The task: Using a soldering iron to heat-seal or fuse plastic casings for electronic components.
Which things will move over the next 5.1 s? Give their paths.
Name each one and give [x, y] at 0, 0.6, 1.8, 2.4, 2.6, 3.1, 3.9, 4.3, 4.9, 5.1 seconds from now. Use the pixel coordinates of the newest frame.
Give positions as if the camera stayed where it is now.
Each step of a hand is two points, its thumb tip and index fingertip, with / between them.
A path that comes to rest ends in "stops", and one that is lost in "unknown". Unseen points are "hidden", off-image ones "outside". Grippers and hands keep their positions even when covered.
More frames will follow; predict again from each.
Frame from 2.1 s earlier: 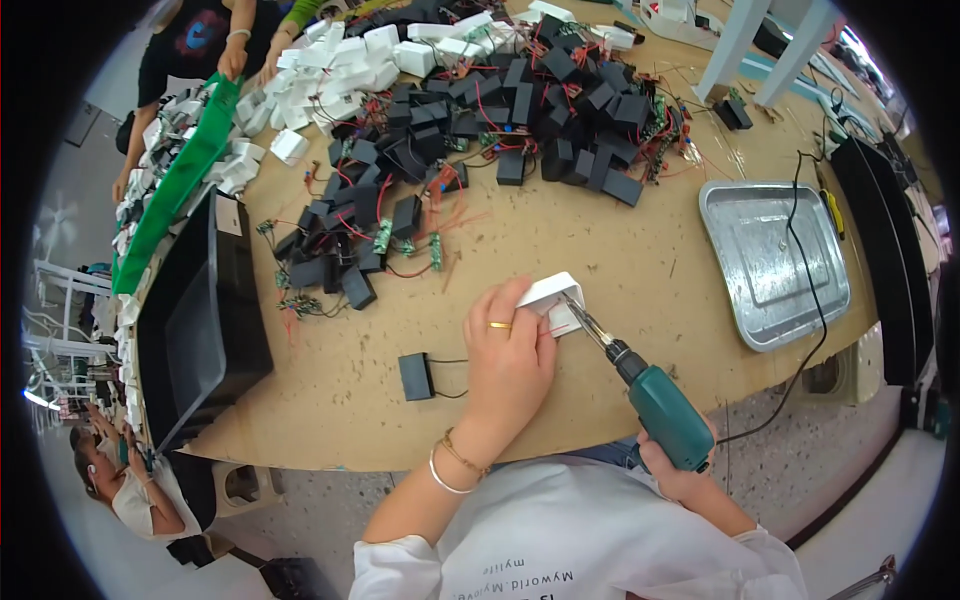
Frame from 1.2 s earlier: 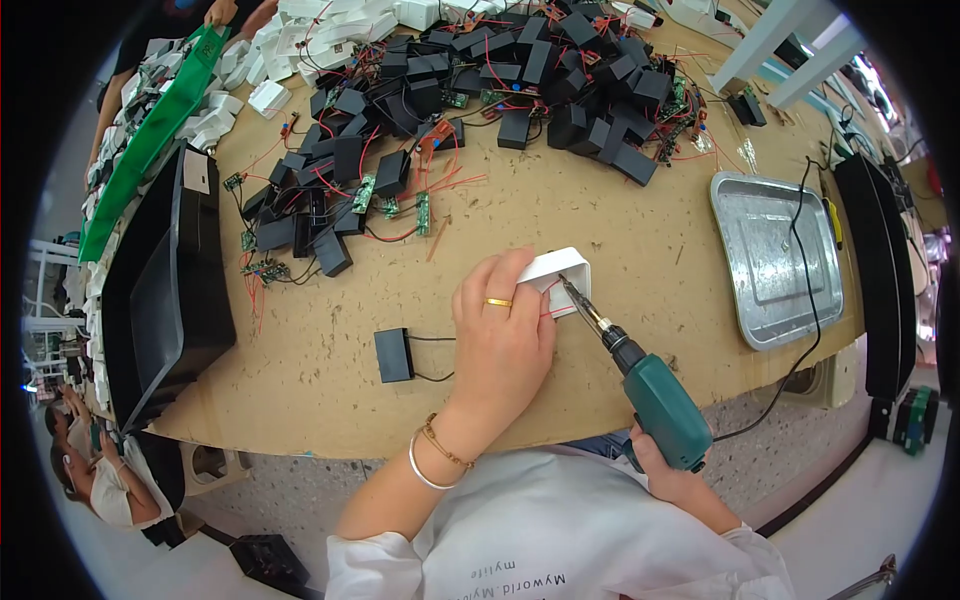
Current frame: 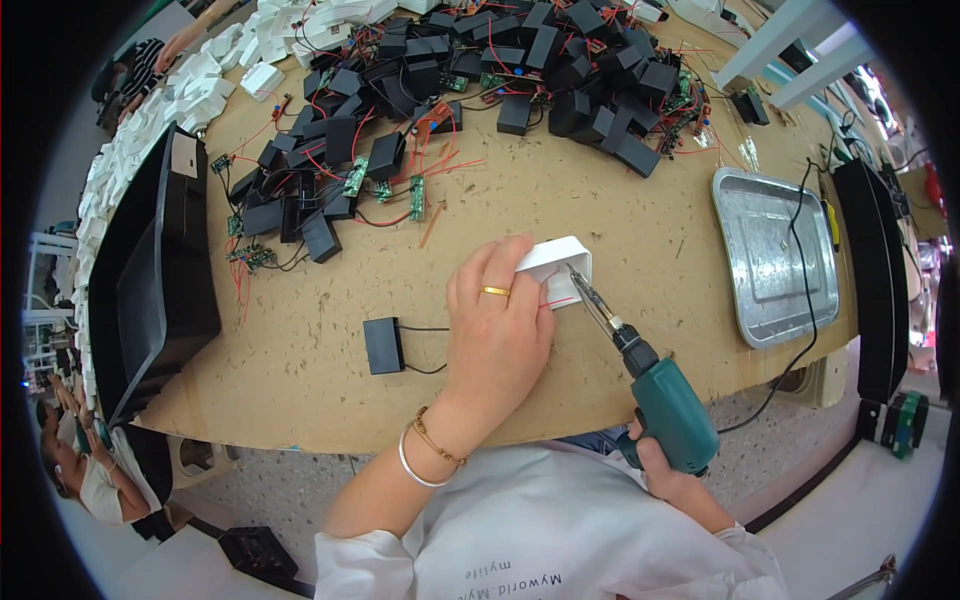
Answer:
green soldering gun: [670, 408] [683, 421] [661, 413] [655, 400] [659, 398] [659, 401] [679, 418] [686, 396] [673, 383] [677, 396]
white plastic casing: [557, 271] [552, 271] [550, 272] [555, 271] [555, 271] [555, 271] [546, 277] [338, 182] [128, 317] [128, 317]
black module with wired circuit board: [382, 345] [382, 345] [382, 345] [382, 345] [382, 345] [382, 345] [382, 345] [341, 346] [150, 370] [150, 370]
large black plastic bin: [147, 279] [147, 279] [147, 279] [147, 279] [147, 279] [147, 279] [147, 279] [147, 279] [124, 291] [130, 298]
right hand: [630, 441]/[635, 422] [639, 453]/[644, 410] [622, 446]/[628, 418] [615, 435]/[624, 423] [617, 433]/[625, 424] [618, 435]/[626, 420] [637, 449]/[643, 408] [635, 430]/[629, 379] [640, 425]/[657, 384] [641, 422]/[662, 386]

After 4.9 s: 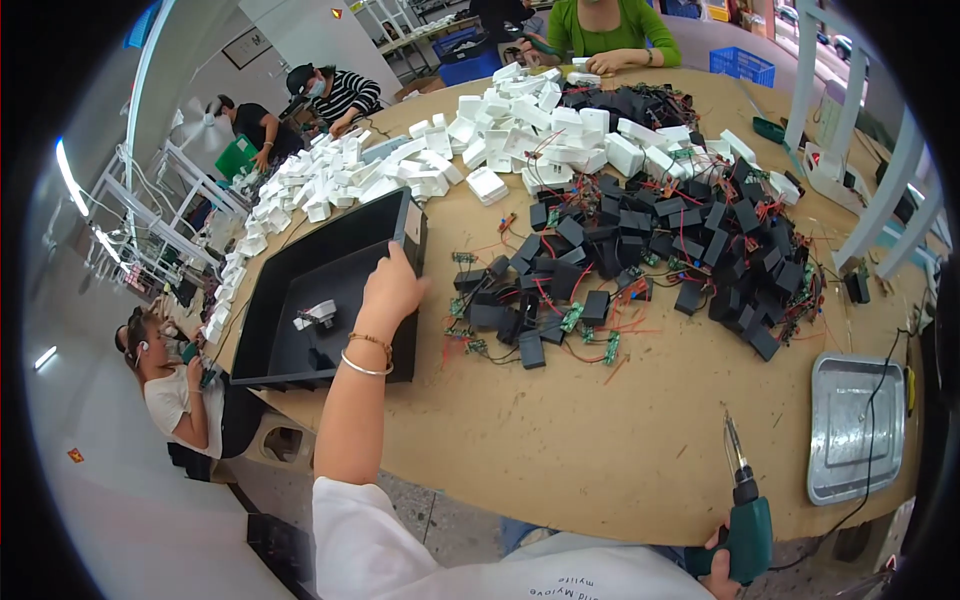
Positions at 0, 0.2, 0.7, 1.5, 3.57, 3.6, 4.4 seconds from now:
green soldering gun: [749, 532] [748, 546] [738, 549] [753, 502] [764, 531] stops
large black plastic bin: [327, 297] [338, 312] [354, 318] stops
black module with wired circuit board: hidden hidden hidden hidden [588, 279] [587, 280] [570, 407]
left hand: [421, 280]/[388, 242] [419, 330]/[398, 275] [493, 176]/[466, 175] [505, 178]/[483, 171] [517, 259]/[530, 259] [503, 261]/[517, 257] [566, 361]/[575, 356]
right hand: [710, 563]/[735, 532] [711, 564]/[739, 536] [707, 560]/[739, 536] [668, 485]/[696, 455] [737, 557]/[734, 516] stops

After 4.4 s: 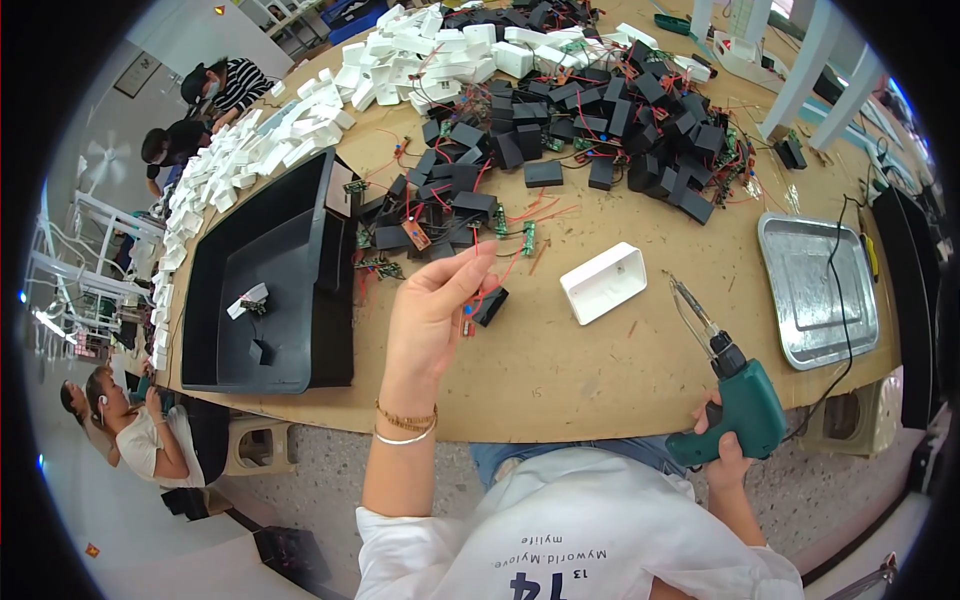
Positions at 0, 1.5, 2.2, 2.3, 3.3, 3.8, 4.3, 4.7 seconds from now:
green soldering gun: [749, 402] [732, 415] [723, 387] [724, 386] [726, 388] [728, 389] stops
black module with wired circuit board: [490, 306] [501, 322] stops
left hand: [471, 255]/[483, 251] [608, 306]/[599, 302] [605, 308]/[598, 302] [604, 309]/[598, 303] stops
right hand: [728, 439]/[713, 392] [704, 448]/[705, 403] [698, 423]/[697, 386] [699, 421]/[698, 384] [699, 425]/[700, 396] [699, 423]/[701, 399] [700, 426]/[704, 392] [706, 430]/[704, 392]

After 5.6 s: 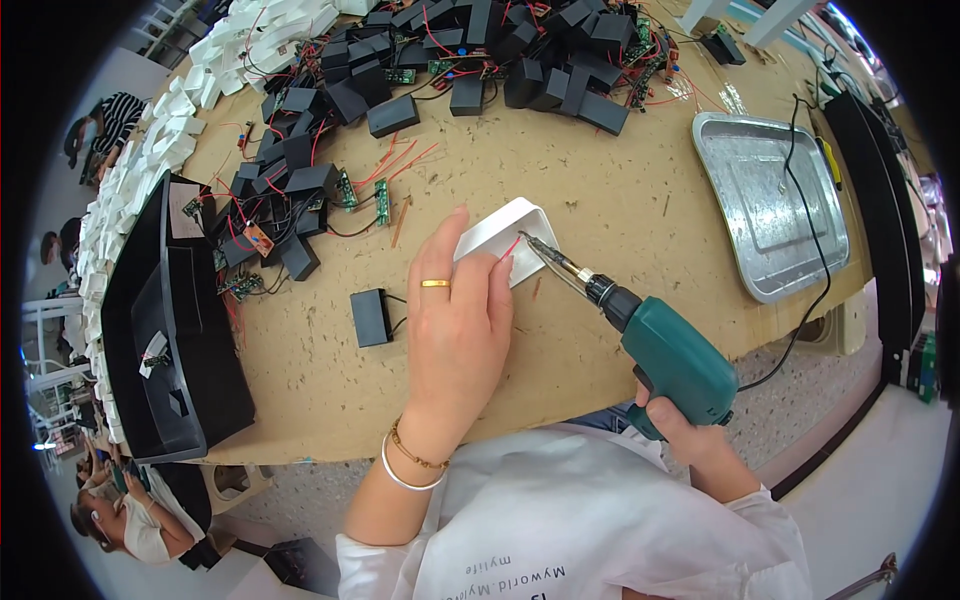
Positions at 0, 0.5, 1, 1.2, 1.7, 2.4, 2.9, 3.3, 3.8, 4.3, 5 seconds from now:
green soldering gun: [675, 354] [675, 349] [676, 347] [676, 346] [669, 347] [672, 338] [676, 338] [687, 358] [718, 340] [715, 327] [707, 347]
white plastic casing: [507, 243] [516, 237] [519, 236] [518, 235] [521, 236] [523, 236] [523, 236] [522, 237] [502, 248] [95, 312] [162, 302]
black module with wired circuit board: [370, 316] [375, 316] [375, 316] [375, 316] [375, 316] [375, 316] [375, 316] [375, 316] [375, 316] [177, 403] [164, 387]
left hand: [505, 274]/[487, 271] [507, 260]/[498, 254] [508, 266]/[500, 257] [508, 262]/[499, 256] [511, 266]/[500, 258] [512, 268]/[501, 253] [514, 269]/[502, 253] [512, 261]/[499, 255] [510, 286]/[482, 257] [108, 319]/[76, 334] [268, 85]/[257, 92]
right hand: [638, 405]/[646, 355] [637, 401]/[646, 364] [647, 401]/[637, 348] [648, 400]/[636, 345] [631, 398]/[640, 352] [640, 392]/[636, 351] [636, 385]/[642, 376] [659, 411]/[639, 355] [701, 394]/[665, 338] [702, 374]/[668, 330] [689, 389]/[669, 339]

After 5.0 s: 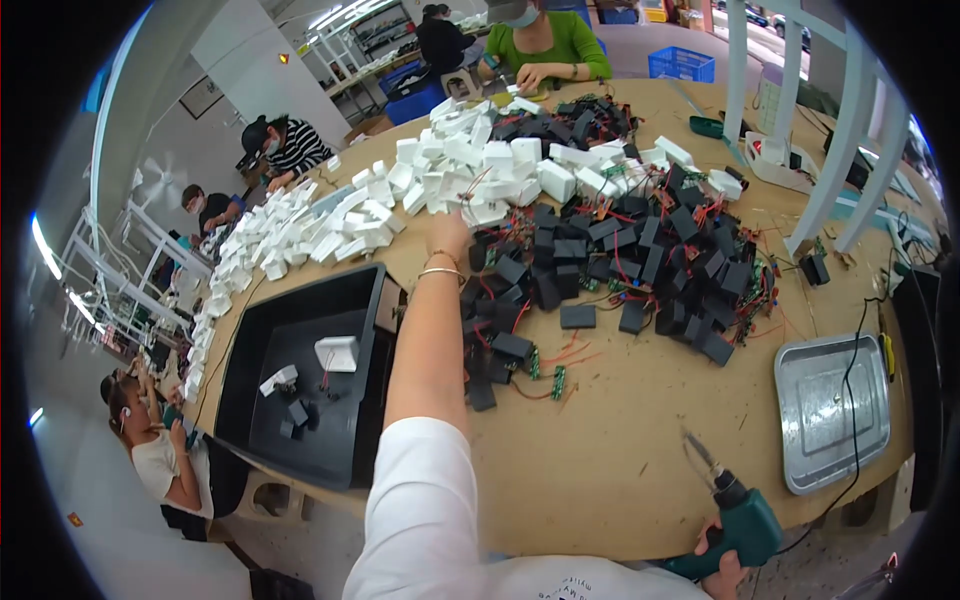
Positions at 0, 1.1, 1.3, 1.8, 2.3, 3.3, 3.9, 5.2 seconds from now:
white plastic casing: hidden [626, 454] [596, 430] [596, 430] [596, 430] [596, 430] [596, 430] [633, 452]
black module with wired circuit board: hidden hidden hidden hidden hidden [501, 486] hidden [525, 494]
left hand: [467, 221]/[455, 221] [624, 449]/[633, 426] [558, 392]/[558, 380] [543, 347]/[542, 344] [536, 362]/[526, 357] [523, 426]/[518, 402] [541, 424]/[544, 418] [625, 466]/[617, 461]
right hand: [725, 553]/[722, 517] [743, 545]/[727, 507] [742, 545]/[728, 506] [737, 545]/[723, 509] [735, 545]/[721, 507] [736, 541]/[724, 504] [733, 544]/[719, 510] [738, 560]/[724, 519]

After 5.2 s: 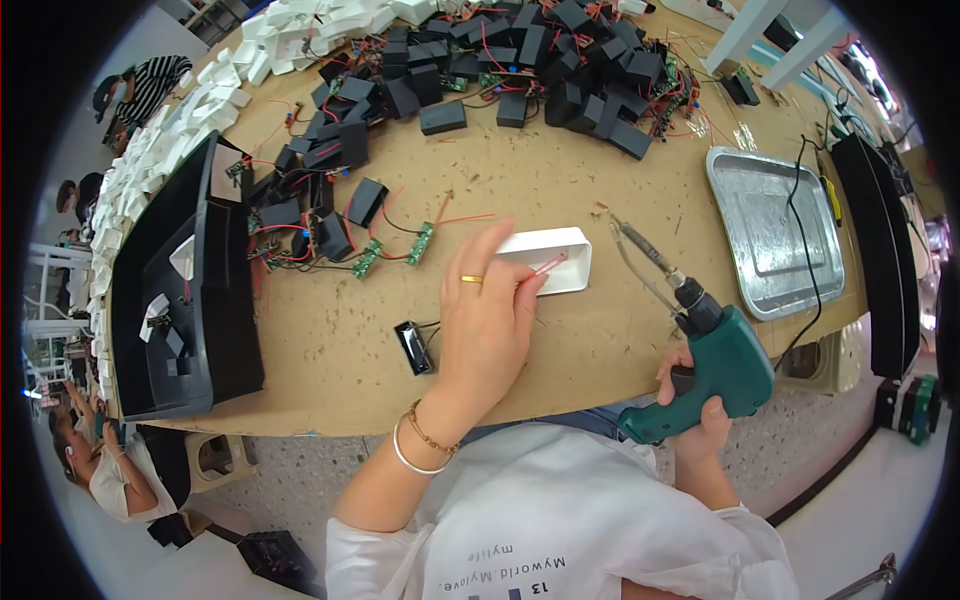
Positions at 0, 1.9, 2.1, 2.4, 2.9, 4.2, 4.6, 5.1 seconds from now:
green soldering gun: [729, 357] [673, 382] [673, 382] [674, 382] [673, 384] [680, 389] stops
left hand: [537, 287]/[524, 281] [534, 279]/[524, 276] [534, 277]/[525, 277] [535, 277]/[525, 274] [534, 277]/[523, 275] [534, 276]/[524, 273] [534, 276]/[525, 270] [545, 265]/[536, 259]
right hand: [715, 402]/[680, 350] [632, 419]/[643, 379] [632, 418]/[644, 379] [630, 419]/[642, 381] [631, 419]/[641, 382] [635, 422]/[650, 375] stops

